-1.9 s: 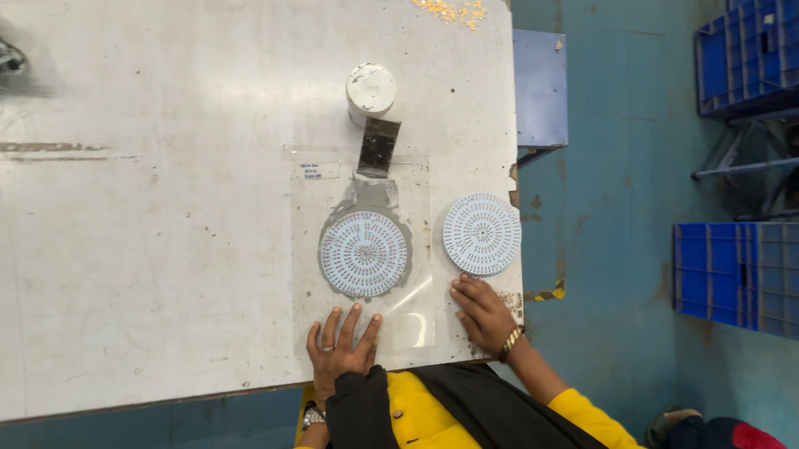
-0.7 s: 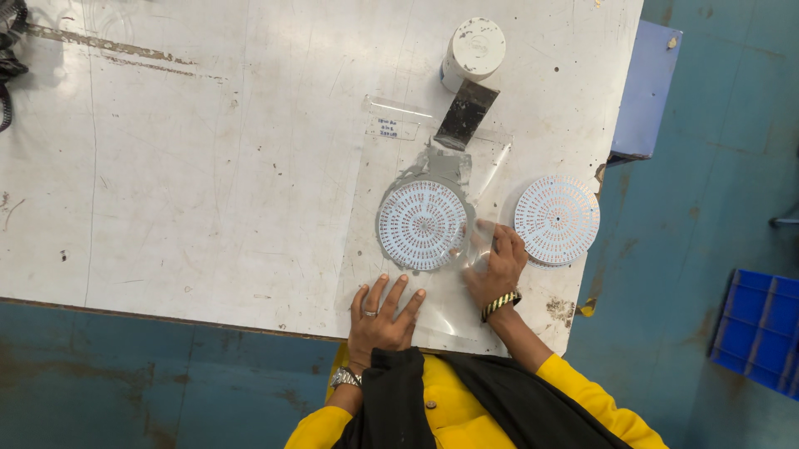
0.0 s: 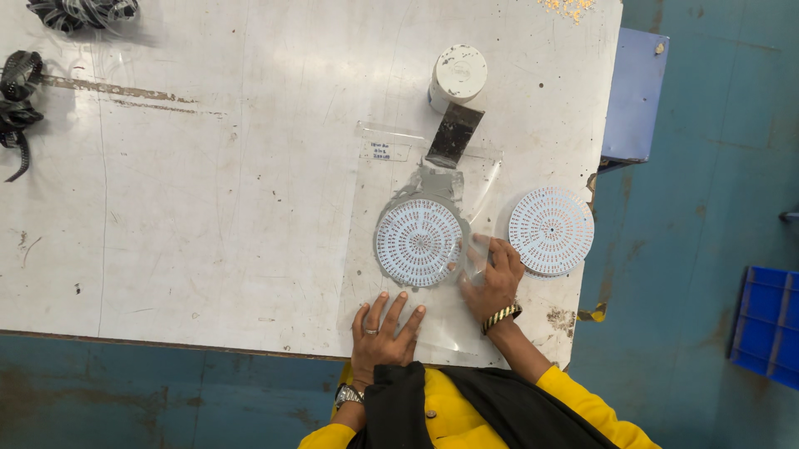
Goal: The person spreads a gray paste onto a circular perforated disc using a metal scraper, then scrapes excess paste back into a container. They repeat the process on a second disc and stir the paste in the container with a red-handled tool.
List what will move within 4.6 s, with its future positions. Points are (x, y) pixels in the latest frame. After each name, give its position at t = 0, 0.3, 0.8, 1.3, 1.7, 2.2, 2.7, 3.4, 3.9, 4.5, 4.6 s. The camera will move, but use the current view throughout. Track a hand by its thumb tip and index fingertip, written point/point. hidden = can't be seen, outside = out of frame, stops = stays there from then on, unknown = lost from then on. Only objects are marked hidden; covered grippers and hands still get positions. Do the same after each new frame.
dark metal scraper: (454, 135) (454, 135) (454, 135) (454, 135) (454, 135) (454, 135) (454, 135) (454, 135) (454, 135) (464, 166) (467, 160)
left hand: (416, 329)/(422, 306) (416, 328)/(422, 307) (417, 328)/(421, 307) (416, 327)/(421, 306) (416, 329)/(422, 307) (419, 325)/(424, 303) (418, 322)/(423, 302) (407, 301)/(414, 278) (408, 288)/(411, 262) (421, 311)/(444, 281) (428, 315)/(450, 285)
right hand: (460, 271)/(464, 245) (458, 269)/(465, 245) (460, 274)/(467, 247) (460, 272)/(468, 245) (458, 270)/(468, 244) (469, 275)/(475, 245) (487, 306)/(494, 274) (476, 283)/(477, 255) (477, 201)/(495, 159) (472, 133)/(473, 104) (482, 142)/(473, 131)

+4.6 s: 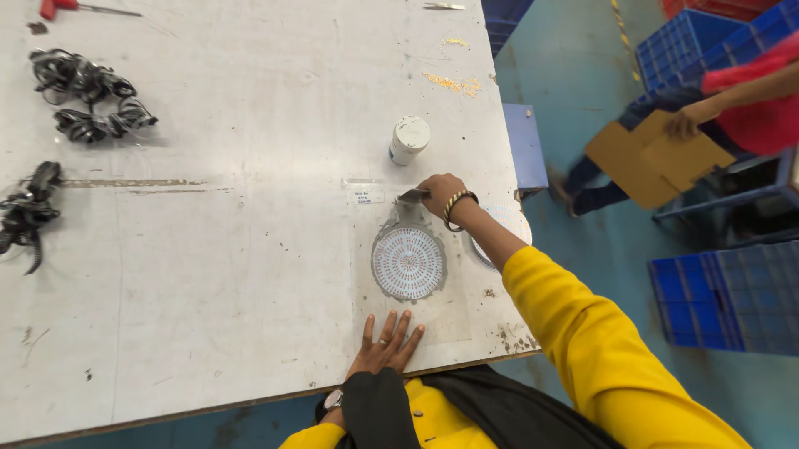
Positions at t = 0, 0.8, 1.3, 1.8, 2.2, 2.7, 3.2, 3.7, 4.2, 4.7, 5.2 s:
dark metal scraper: (413, 196) (421, 211) (409, 203) (399, 239) (400, 274) (426, 308) (434, 269) (424, 239) (380, 252) (410, 293) (399, 246)
left hand: (407, 360)/(420, 324) (425, 384)/(435, 328) (426, 383)/(438, 327) (425, 382)/(438, 325) (423, 381)/(437, 326) (424, 383)/(438, 328) (417, 382)/(431, 330) (420, 382)/(431, 325) (416, 381)/(430, 325) (409, 377)/(424, 327) (404, 379)/(416, 328)
right hand: (415, 196)/(407, 191) (431, 213)/(431, 211) (423, 200)/(420, 200) (418, 243)/(403, 243) (415, 278)/(405, 275) (444, 308)/(427, 301) (464, 277)/(435, 266) (440, 242)/(424, 241) (401, 246)/(381, 250) (424, 298)/(410, 295) (409, 250)/(389, 254)

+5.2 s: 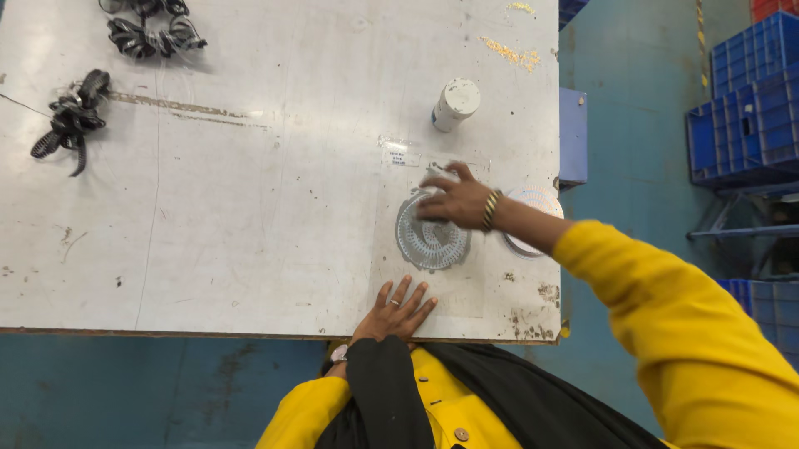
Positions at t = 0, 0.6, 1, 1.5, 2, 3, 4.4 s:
dark metal scraper: (431, 215) (448, 218) (460, 248) (422, 204) (426, 241) (437, 254) (466, 260)
right hand: (438, 222)/(417, 223) (463, 217)/(440, 219) (473, 251)/(455, 244) (436, 203)/(416, 203) (432, 243)/(420, 245) (454, 251)/(432, 250) (484, 265)/(460, 253)

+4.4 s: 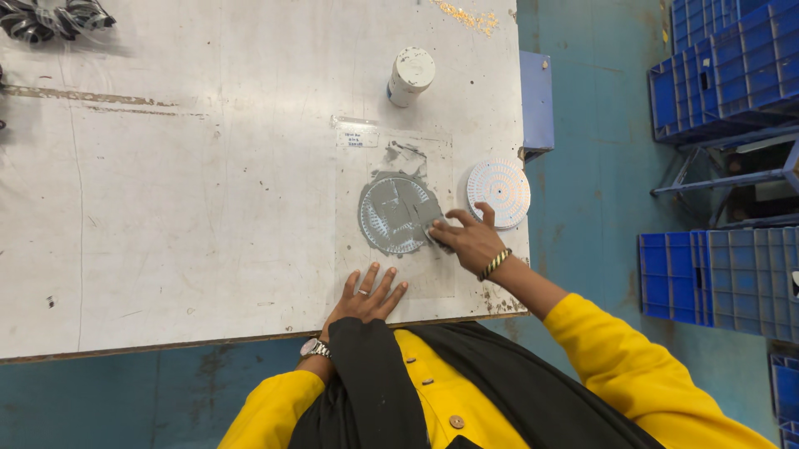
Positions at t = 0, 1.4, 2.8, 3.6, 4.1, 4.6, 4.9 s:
dark metal scraper: (438, 237) (418, 194) (407, 198) (394, 177) (406, 238) (411, 240) (373, 201)
right hand: (456, 240)/(432, 230) (427, 199)/(413, 193) (417, 195)/(401, 197) (408, 179)/(387, 175) (423, 238)/(401, 235) (420, 238)/(403, 239) (382, 195)/(362, 199)

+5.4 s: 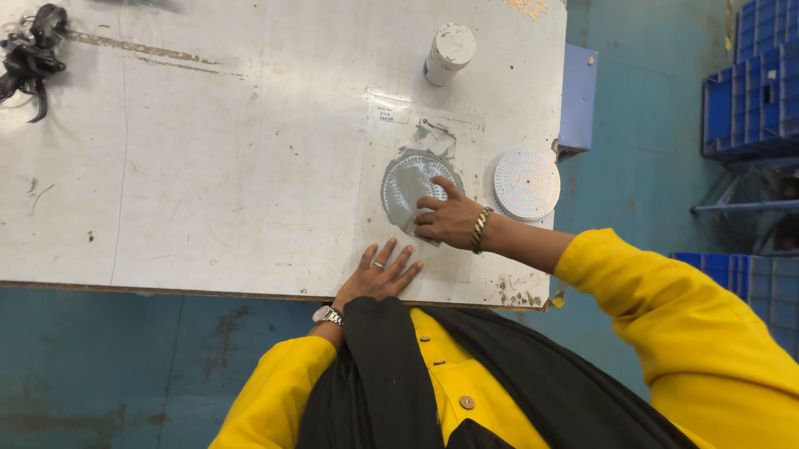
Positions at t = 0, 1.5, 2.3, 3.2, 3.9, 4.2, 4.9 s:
dark metal scraper: (426, 234) (431, 175) (473, 153) (465, 179) (403, 176) (411, 221) (455, 160)
left hand: (405, 289)/(418, 262) (404, 242)/(409, 223) (407, 303)/(419, 265) (416, 310)/(424, 269) (419, 312)/(425, 267) (418, 310)/(426, 266) (410, 311)/(423, 265)
right hand: (431, 234)/(420, 232) (443, 184)/(430, 168) (471, 155)/(468, 160) (483, 187)/(456, 182) (421, 173)/(401, 176) (409, 213)/(399, 217) (469, 162)/(445, 158)

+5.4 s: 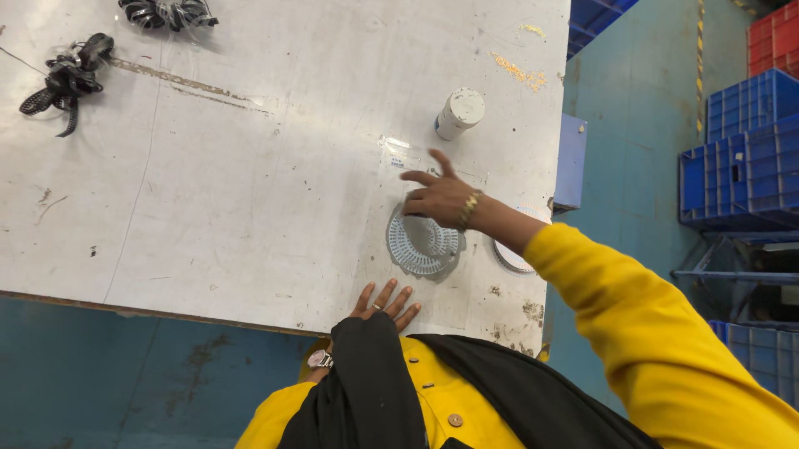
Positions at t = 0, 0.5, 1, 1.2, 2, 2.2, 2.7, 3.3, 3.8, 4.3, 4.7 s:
dark metal scraper: (415, 212) (449, 220) (456, 224) (409, 200) (439, 255) (450, 260) (422, 209) (462, 241) (455, 148) (442, 148) (442, 148)
left hand: (401, 341)/(415, 303) (398, 340)/(414, 303) (398, 337)/(413, 301) (395, 325)/(413, 297) (392, 316)/(413, 293) (392, 321)/(409, 294) (390, 328)/(409, 298) (399, 334)/(415, 298) (386, 320)/(397, 299) (382, 323)/(394, 300) (388, 313)/(390, 288)
right hand: (418, 211)/(406, 217) (464, 215)/(445, 225) (463, 226)/(444, 229) (424, 199)/(401, 204) (441, 249)/(434, 254) (454, 259)/(446, 262) (431, 208)/(418, 216) (475, 241)/(454, 243) (447, 151)/(461, 79) (465, 171)/(510, 132) (509, 287)/(513, 266)

